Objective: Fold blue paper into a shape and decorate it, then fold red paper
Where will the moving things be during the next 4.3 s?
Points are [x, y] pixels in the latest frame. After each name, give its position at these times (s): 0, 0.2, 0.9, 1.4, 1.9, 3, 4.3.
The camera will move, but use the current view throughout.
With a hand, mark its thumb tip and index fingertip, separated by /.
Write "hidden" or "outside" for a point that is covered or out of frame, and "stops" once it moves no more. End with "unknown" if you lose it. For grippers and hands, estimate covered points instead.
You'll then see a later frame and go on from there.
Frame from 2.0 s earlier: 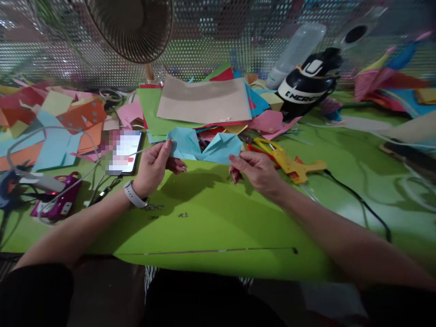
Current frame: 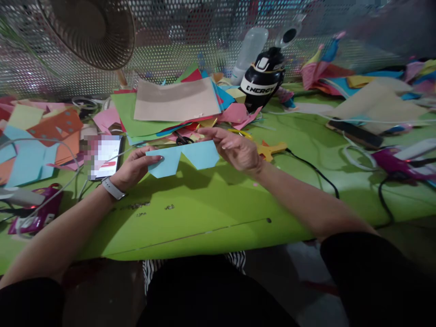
blue folded paper sunglasses: [182, 157] [181, 162] [187, 131] [180, 169] [174, 161] [176, 166] [185, 162]
yellow hot glue gun: [266, 151] [266, 151] [266, 151] [266, 151] [266, 151] [266, 151] [194, 175]
left hand: [162, 159]/[155, 160] [162, 158]/[155, 161] [146, 138]/[156, 135] [147, 141]/[164, 144] [164, 154]/[157, 159] [149, 171]/[157, 157] [167, 181]/[165, 176]
right hand: [215, 143]/[198, 134] [202, 156]/[194, 148] [199, 151]/[198, 151] [196, 164]/[192, 164] [230, 116]/[225, 118] [275, 157]/[269, 146] [187, 191]/[198, 188]

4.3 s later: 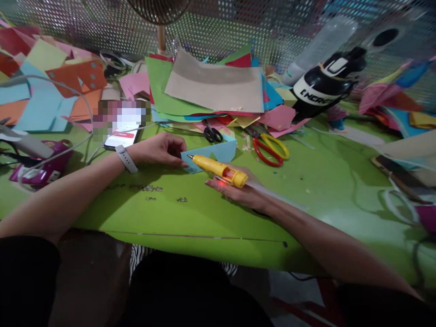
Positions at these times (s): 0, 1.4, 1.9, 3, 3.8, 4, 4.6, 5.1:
blue folded paper sunglasses: [208, 153] [208, 154] [205, 153] [200, 178] [205, 192] [214, 199] [213, 193] [213, 192]
yellow hot glue gun: [221, 171] [217, 172] [285, 157] [295, 143] [284, 161] [284, 165] [286, 164] [289, 163]
left hand: [186, 168]/[184, 162] [186, 170]/[184, 163] [185, 165]/[180, 159] [175, 181]/[171, 178] [176, 194]/[174, 189] [177, 207]/[180, 197] [180, 210]/[182, 200] [178, 211]/[181, 198]
right hand: [206, 185]/[217, 185] [204, 186]/[213, 185] [264, 169]/[277, 162] [285, 158]/[288, 144] [288, 175]/[278, 161] [287, 176]/[279, 163] [188, 137]/[189, 132] [172, 126]/[176, 128]

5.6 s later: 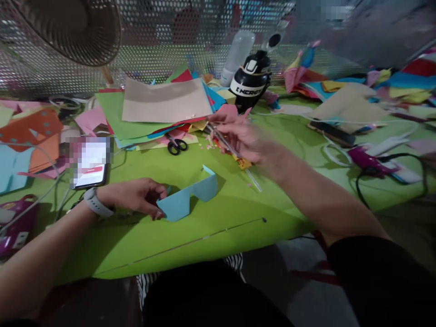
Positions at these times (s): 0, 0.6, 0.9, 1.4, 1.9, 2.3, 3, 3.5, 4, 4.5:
blue folded paper sunglasses: [189, 195] [189, 187] [189, 186] [189, 186] stops
curved metal tweezers: [225, 142] [252, 125] [247, 130] [241, 135] [241, 135] [250, 140] [229, 196] [235, 176] [253, 137] [246, 145]
left hand: [165, 220]/[164, 214] [165, 205]/[161, 204] [165, 205]/[163, 203] [165, 204]/[163, 203] [166, 204]/[163, 203] [168, 192]/[171, 184] [183, 184]/[187, 189] [181, 179]/[183, 186] [167, 163]/[172, 167] [165, 161]/[165, 165]
right hand: [216, 128]/[212, 118] [231, 126]/[226, 130] [227, 133]/[225, 135] [225, 137]/[224, 142] [222, 138]/[225, 141] [225, 142]/[222, 143] [206, 196]/[198, 199] [211, 181]/[204, 177] [235, 132]/[230, 137] [225, 152]/[226, 154]

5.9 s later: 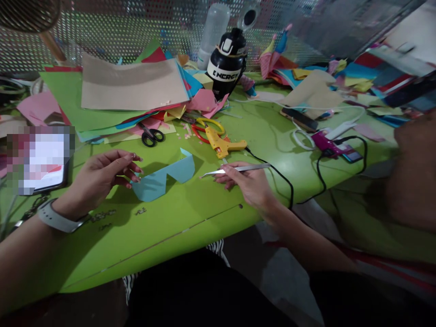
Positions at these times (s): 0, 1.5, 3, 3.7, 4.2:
blue folded paper sunglasses: [164, 178] [157, 184] [159, 167] [152, 166] [150, 171]
curved metal tweezers: [236, 169] [181, 172] [186, 168] [194, 160] [199, 159]
left hand: [136, 158]/[139, 162] [138, 203]/[138, 194] [144, 192]/[142, 186] [140, 174]/[130, 180] [121, 157]/[127, 181]
right hand: [222, 167]/[220, 169] [162, 174]/[163, 177] [167, 168]/[166, 169] [179, 157]/[175, 160] [182, 154]/[179, 158]

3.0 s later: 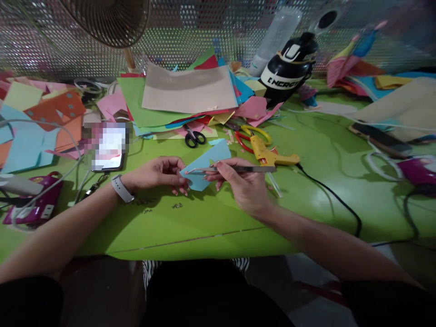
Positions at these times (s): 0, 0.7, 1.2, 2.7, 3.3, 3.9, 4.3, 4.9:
blue folded paper sunglasses: [206, 163] [199, 162] [197, 166] [191, 160] [191, 159] [192, 163] stops
yellow hot glue gun: [266, 154] [266, 154] [266, 154] [266, 154] [264, 150] [272, 149] [230, 171] [203, 181]
curved metal tweezers: [232, 170] [243, 163] [249, 162] [228, 195] stops
left hand: [189, 185]/[185, 178] [187, 167]/[176, 172] [176, 149]/[173, 171] [173, 163]/[163, 167] [172, 160]/[166, 162] [171, 180]/[168, 170] [172, 180]/[168, 172] [171, 182]/[169, 174]
right hand: [216, 166]/[213, 167] [230, 157]/[224, 160] [235, 155]/[229, 158] [242, 181]/[218, 180] [278, 155]/[259, 148] [277, 159]/[272, 144] [218, 182]/[224, 177] [193, 190]/[210, 189]

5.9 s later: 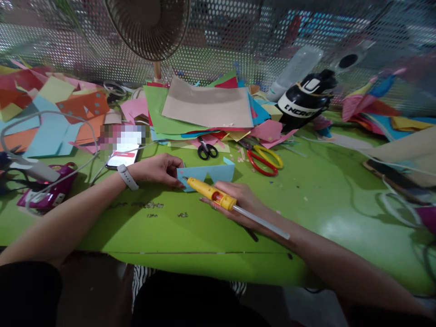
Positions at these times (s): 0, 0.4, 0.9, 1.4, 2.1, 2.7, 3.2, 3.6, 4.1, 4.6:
yellow hot glue gun: [214, 193] [248, 185] [276, 167] [281, 168] stops
curved metal tweezers: [250, 233] [250, 233] [250, 233] [248, 203] [305, 194] [278, 188] [282, 191] [268, 176] [227, 176] [228, 176]
tiny pink paper scrap: hidden hidden hidden hidden hidden hidden hidden [215, 177] [187, 176] [188, 174]
right hand: [205, 199]/[220, 203] [237, 188]/[241, 183] [286, 174]/[281, 167] [248, 211]/[251, 214] [277, 189]/[268, 190] [265, 186]/[255, 179] [267, 184]/[257, 181] [258, 172]/[250, 175] [221, 174]/[214, 174] [222, 174]/[216, 173]

